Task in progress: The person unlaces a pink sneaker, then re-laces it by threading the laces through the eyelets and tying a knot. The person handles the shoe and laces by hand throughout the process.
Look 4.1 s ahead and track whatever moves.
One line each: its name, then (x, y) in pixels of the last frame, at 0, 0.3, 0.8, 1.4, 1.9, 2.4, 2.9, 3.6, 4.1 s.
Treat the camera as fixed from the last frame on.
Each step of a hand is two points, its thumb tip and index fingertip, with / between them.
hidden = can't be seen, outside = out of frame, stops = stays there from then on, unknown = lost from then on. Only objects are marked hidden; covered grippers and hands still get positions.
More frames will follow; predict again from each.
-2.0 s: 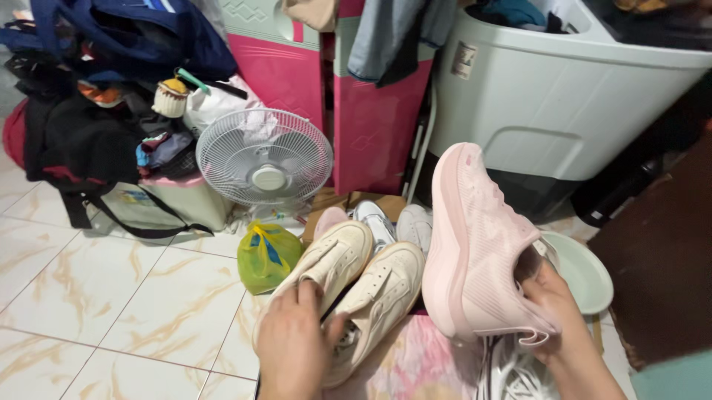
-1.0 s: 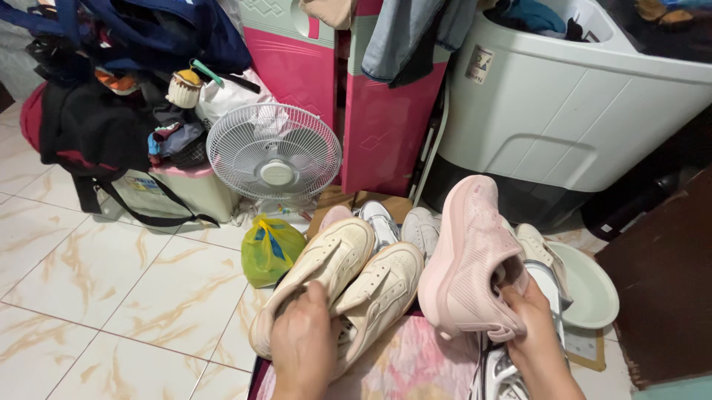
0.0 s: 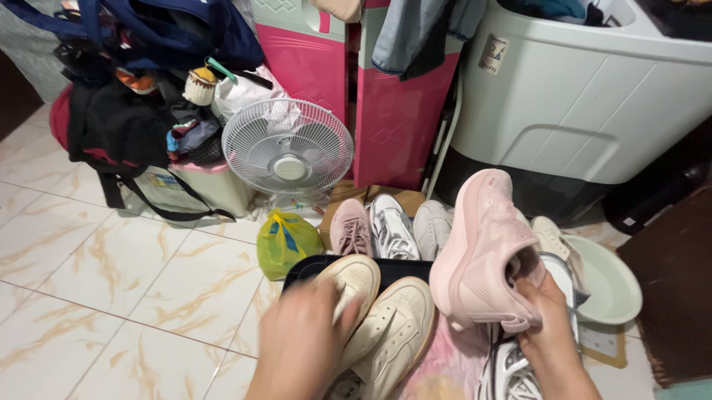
pink sneaker without threaded laces: (485, 256) (479, 259) (466, 261) (430, 213) (365, 187) (359, 228) (358, 235) (389, 182) (608, 250)
pink laced sneaker: (350, 229) (350, 229) (363, 221) (302, 159) (233, 248) (236, 269) (251, 283) (323, 305) (457, 393)
left hand: (353, 306)/(329, 300) (350, 232)/(348, 224) (342, 235)/(338, 237) (251, 197)/(253, 193) (210, 287)/(215, 276) (182, 325)/(190, 319) (191, 334)/(196, 329) (270, 362)/(266, 352) outside
right hand: (519, 279)/(514, 254) (511, 278)/(508, 252) (502, 272)/(497, 248) (462, 214)/(456, 192) (391, 189)/(391, 172) (379, 241)/(379, 233) (384, 252)/(385, 246) (411, 189)/(406, 183) (686, 279)/(682, 272)

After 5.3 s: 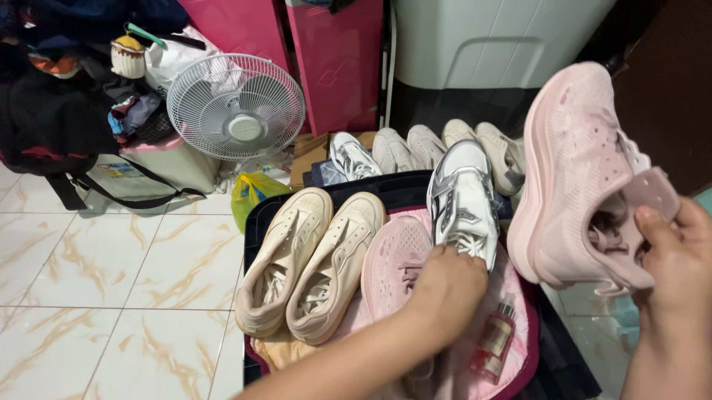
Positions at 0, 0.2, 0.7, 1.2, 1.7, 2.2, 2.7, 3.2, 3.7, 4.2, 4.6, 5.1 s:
pink sneaker without threaded laces: (584, 183) (595, 180) (531, 187) (469, 170) (453, 176) (453, 173) (465, 192) (455, 209) (460, 227) (461, 221) (461, 224) (453, 226)
pink laced sneaker: (397, 278) (397, 278) (397, 278) (397, 278) (397, 278) (397, 278) (397, 278) (407, 287) (397, 318) (375, 316) (375, 316) (388, 314)
pair of cream sneakers: (311, 264) (311, 264) (311, 264) (311, 264) (311, 264) (311, 264) (311, 264) (311, 264) (311, 264) (310, 248) (302, 218) (300, 237)
white and silver sneaker: (464, 211) (468, 201) (339, 69) (289, 120) (301, 149) (306, 163) (298, 158) stops
left hand: (470, 282)/(471, 273) (481, 287)/(479, 269) (349, 158)/(354, 149) (296, 141)/(298, 140) (306, 174)/(311, 169) (334, 185)/(321, 189) (334, 174)/(331, 174) (416, 349)/(385, 286) (365, 351)/(357, 325) (292, 257)/(287, 235) (280, 230)/(281, 205) (356, 365)/(348, 321)
right hand: (642, 215)/(646, 201) (662, 217)/(661, 203) (582, 210)/(583, 196) (514, 198)/(513, 188) (494, 202)/(494, 191) (496, 201)/(496, 190) (510, 206)/(508, 200) (484, 220)/(491, 207) (495, 220)/(502, 212) (497, 220)/(503, 207) (498, 222)/(501, 209) (489, 217)/(489, 205)

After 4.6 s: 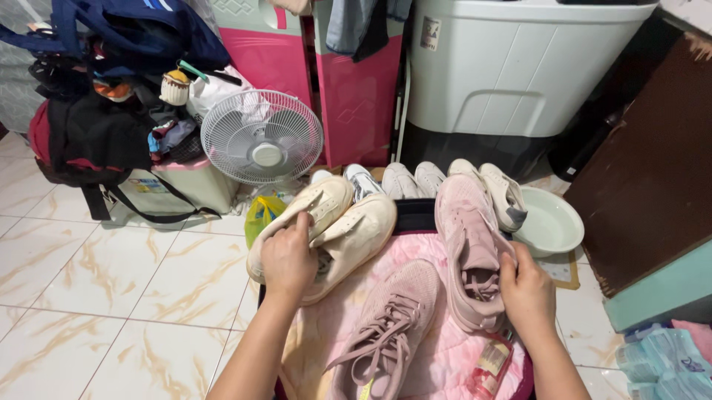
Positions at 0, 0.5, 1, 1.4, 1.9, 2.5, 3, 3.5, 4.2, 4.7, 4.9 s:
pink sneaker without threaded laces: (471, 250) (464, 251) (452, 254) stops
pink laced sneaker: (386, 333) (398, 335) (368, 338) (378, 338) (376, 344) (383, 339) (380, 339) (387, 343) (402, 346) stops
left hand: (304, 246)/(307, 223) (365, 378)/(360, 336) (328, 346)/(336, 315) (355, 355)/(343, 349) (326, 352)/(334, 354) (370, 359)/(368, 340) outside (366, 326)/(359, 319) (377, 319)/(378, 311) (369, 327)/(369, 329) (372, 330)/(371, 325)
right hand: (506, 255)/(509, 243) (498, 249)/(498, 238) (472, 267)/(473, 253) (390, 362)/(390, 336) (381, 345)/(385, 328) (430, 370)/(433, 371) outside (416, 332)/(413, 330) (430, 319)/(428, 310) (449, 327)/(445, 323) (447, 331)/(438, 328)

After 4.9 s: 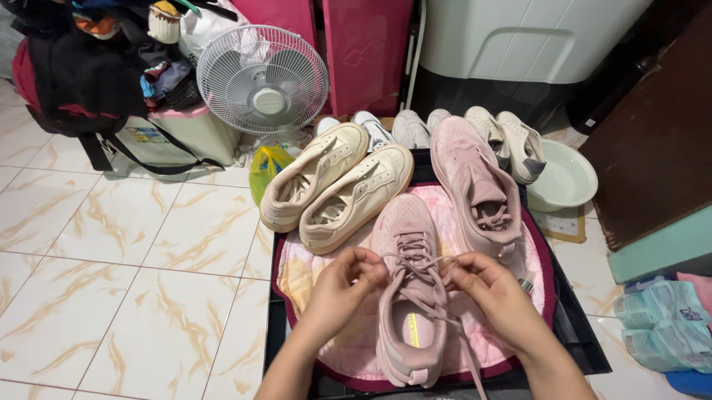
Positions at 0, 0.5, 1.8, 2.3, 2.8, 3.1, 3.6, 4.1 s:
left hand: (382, 271)/(381, 267) (375, 272)/(375, 269) (344, 277)/(336, 268) (387, 288)/(384, 277) (324, 283)/(322, 274) (337, 286)/(337, 279) (312, 274)/(309, 269) (360, 276)/(359, 251)
right hand: (458, 275)/(448, 272) (467, 270)/(456, 269) (520, 273)/(511, 267) (455, 293)/(452, 280) (576, 274)/(576, 266) (484, 296)/(482, 280) (437, 298)/(444, 288) (446, 277)/(437, 258)

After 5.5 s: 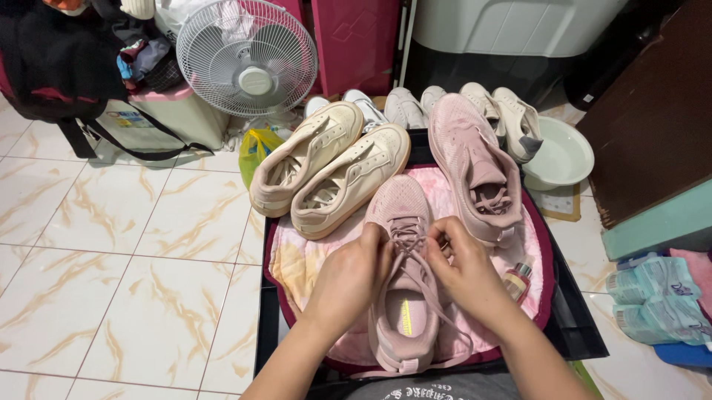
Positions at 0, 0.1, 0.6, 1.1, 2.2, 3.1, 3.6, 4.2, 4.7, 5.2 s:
left hand: (393, 246)/(376, 242) (389, 249)/(380, 249) (377, 244)/(366, 244) (362, 236)/(358, 240) (356, 261)/(350, 251) (373, 260)/(362, 253) (374, 263)/(363, 254) (289, 241)/(281, 234) (323, 259)/(318, 242) (435, 292)/(431, 271)
right hand: (428, 245)/(433, 240) (430, 250)/(427, 241) (441, 237)/(435, 239) (454, 237)/(445, 238) (466, 257)/(460, 249) (463, 261)/(458, 251) (512, 245)/(512, 225) (451, 271)/(461, 267) (458, 265)/(448, 251) (517, 225)/(519, 215)

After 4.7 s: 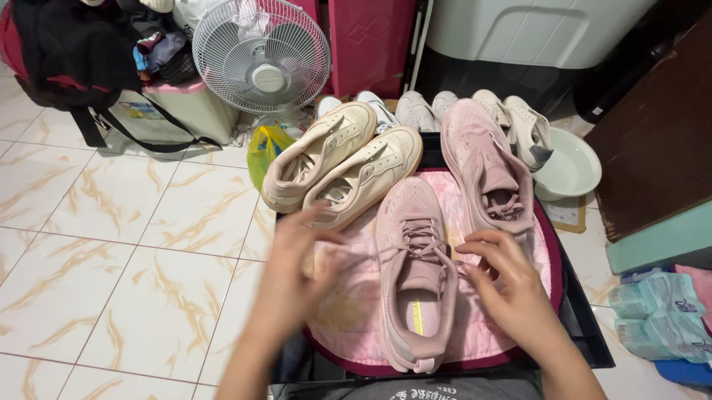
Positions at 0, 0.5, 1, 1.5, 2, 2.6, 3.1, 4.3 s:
pink laced sneaker: (415, 273) (418, 273) (418, 280) (414, 262) (416, 264) (415, 245) (448, 141) outside
left hand: (337, 258)/(332, 242) (447, 297)/(443, 275) (410, 269)/(403, 255) (417, 330)/(421, 308) (403, 252)/(398, 240) (407, 237)/(398, 234) (453, 104)/(442, 102) outside
right hand: (469, 271)/(459, 257) (528, 234)/(531, 225) (447, 262)/(446, 251) (467, 350)/(461, 338) (436, 262)/(435, 253) (432, 255)/(436, 248) (480, 133)/(485, 124) outside

